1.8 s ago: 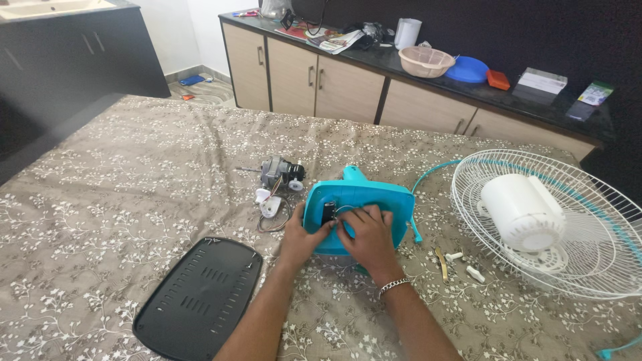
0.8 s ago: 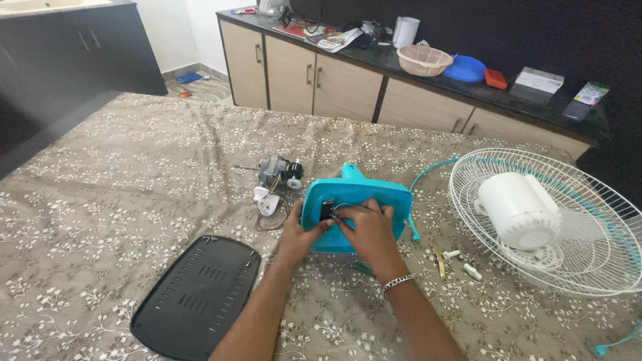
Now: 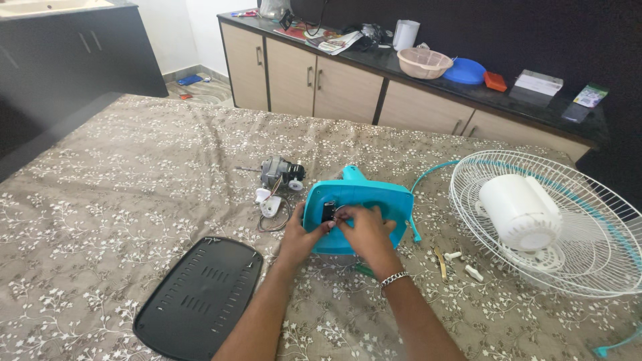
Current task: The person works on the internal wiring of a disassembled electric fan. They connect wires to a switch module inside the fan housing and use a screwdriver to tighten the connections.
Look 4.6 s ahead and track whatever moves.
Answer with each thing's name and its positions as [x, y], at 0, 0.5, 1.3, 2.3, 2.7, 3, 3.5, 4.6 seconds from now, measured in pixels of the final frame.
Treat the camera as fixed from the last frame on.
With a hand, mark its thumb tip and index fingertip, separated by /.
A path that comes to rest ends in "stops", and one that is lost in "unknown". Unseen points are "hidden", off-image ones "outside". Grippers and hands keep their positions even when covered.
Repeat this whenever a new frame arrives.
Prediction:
small metal screw: [251, 262] [251, 262] [251, 262] [256, 263] [308, 240] [349, 222] [360, 218] hidden
left hand: [332, 225]/[317, 206] [333, 226]/[318, 206] [328, 232]/[314, 203] [254, 268]/[250, 262] [299, 242]/[299, 237] [343, 232]/[343, 220] [323, 212]/[318, 197] [328, 219]/[309, 206]
right hand: [336, 223]/[338, 217] [337, 222]/[339, 220] [339, 222]/[345, 215] [314, 267]/[320, 263] [328, 234]/[313, 235] [354, 222]/[343, 217] [361, 215]/[358, 223] [331, 242]/[334, 237]

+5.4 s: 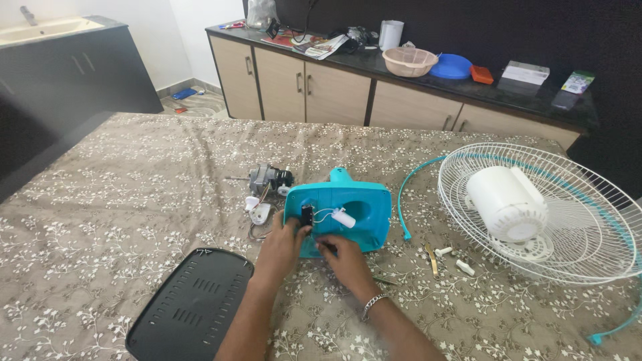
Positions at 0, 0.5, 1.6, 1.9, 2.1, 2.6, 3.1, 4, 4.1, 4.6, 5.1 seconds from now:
small metal screw: hidden hidden [325, 228] [325, 221] [321, 214] [312, 209] [314, 209] hidden hidden hidden hidden
left hand: [309, 228]/[299, 224] [310, 229]/[299, 221] [309, 228]/[307, 202] stops
right hand: [317, 246]/[316, 238] [319, 243]/[317, 238] [325, 231]/[324, 227] [328, 222]/[326, 220] [325, 216]/[321, 213] [313, 211]/[314, 208] [317, 211]/[318, 208] [314, 210]/[315, 208] [314, 210]/[316, 209] [311, 216]/[317, 213] [311, 211]/[322, 214]

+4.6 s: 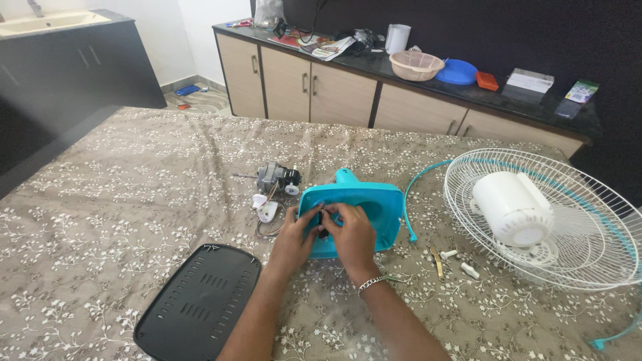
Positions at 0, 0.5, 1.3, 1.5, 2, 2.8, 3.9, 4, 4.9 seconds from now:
small metal screw: hidden hidden hidden hidden hidden [337, 221] [324, 207] stops
right hand: [322, 214]/[329, 211] [323, 209]/[334, 212] [326, 213]/[328, 208] [326, 214]/[329, 208] [339, 218]/[332, 218] [339, 221]/[337, 219] [326, 208]/[325, 208] [326, 208]/[326, 206] [342, 244]/[352, 242]

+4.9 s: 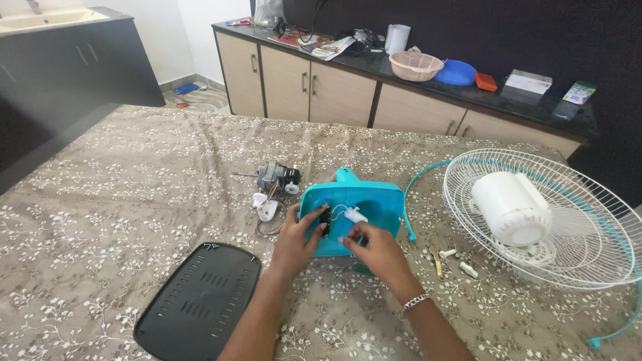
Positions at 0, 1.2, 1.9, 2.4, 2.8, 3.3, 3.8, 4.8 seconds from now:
green-handled screwdriver: [363, 270] [343, 238] [343, 239] [343, 237] [341, 235] [335, 226] [340, 232] [340, 233]
right hand: [342, 242]/[352, 241] [338, 243]/[344, 237] [337, 243]/[345, 240] [337, 238]/[349, 238] [333, 236]/[344, 233] [331, 237]/[330, 225] [338, 237]/[339, 230] [335, 236]/[338, 229]

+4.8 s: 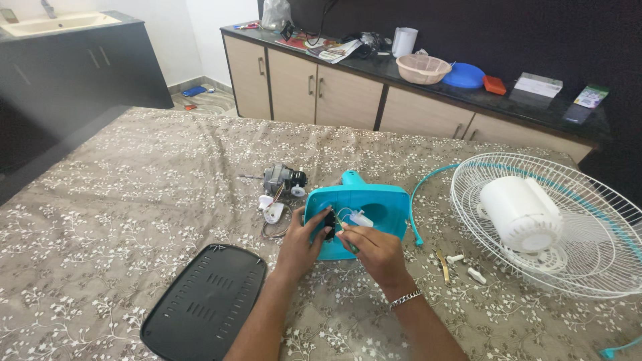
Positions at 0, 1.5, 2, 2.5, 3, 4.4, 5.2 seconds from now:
green-handled screwdriver: [345, 237] [339, 226] stops
right hand: [341, 240]/[343, 233] [335, 232]/[335, 217] [334, 235]/[331, 222] [336, 234]/[336, 218] [339, 233]/[340, 215] [332, 231]/[333, 215] [345, 231]/[338, 219]

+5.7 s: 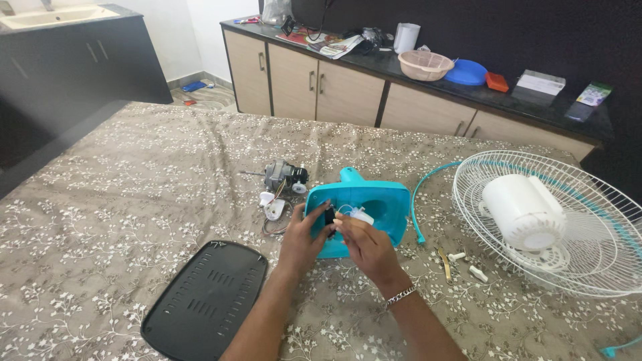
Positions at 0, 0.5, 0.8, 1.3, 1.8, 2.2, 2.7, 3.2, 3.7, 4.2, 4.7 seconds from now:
right hand: [341, 232]/[337, 221] [339, 238]/[332, 229] [338, 237]/[336, 229] [334, 241]/[334, 236] [339, 242]/[330, 226] [337, 244]/[328, 231] [331, 248]/[320, 236] [339, 246]/[325, 231] [335, 238]/[329, 228] [331, 246]/[324, 237] [341, 236]/[331, 227]

